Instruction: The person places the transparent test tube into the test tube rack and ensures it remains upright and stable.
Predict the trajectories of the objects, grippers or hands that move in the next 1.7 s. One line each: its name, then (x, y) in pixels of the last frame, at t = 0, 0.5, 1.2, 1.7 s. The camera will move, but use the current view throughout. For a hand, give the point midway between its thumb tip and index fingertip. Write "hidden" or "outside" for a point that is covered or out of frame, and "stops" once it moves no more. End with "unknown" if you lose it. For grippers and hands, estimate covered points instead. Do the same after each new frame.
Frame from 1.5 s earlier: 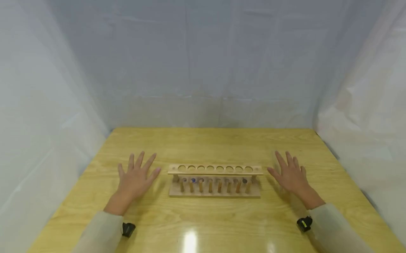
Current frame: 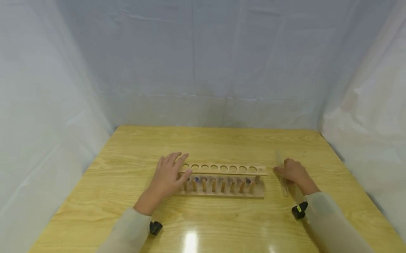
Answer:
transparent glass test tube: (282, 173) (282, 173) (282, 171) (281, 157)
right hand: (271, 167) (272, 166) (273, 160) (273, 148)

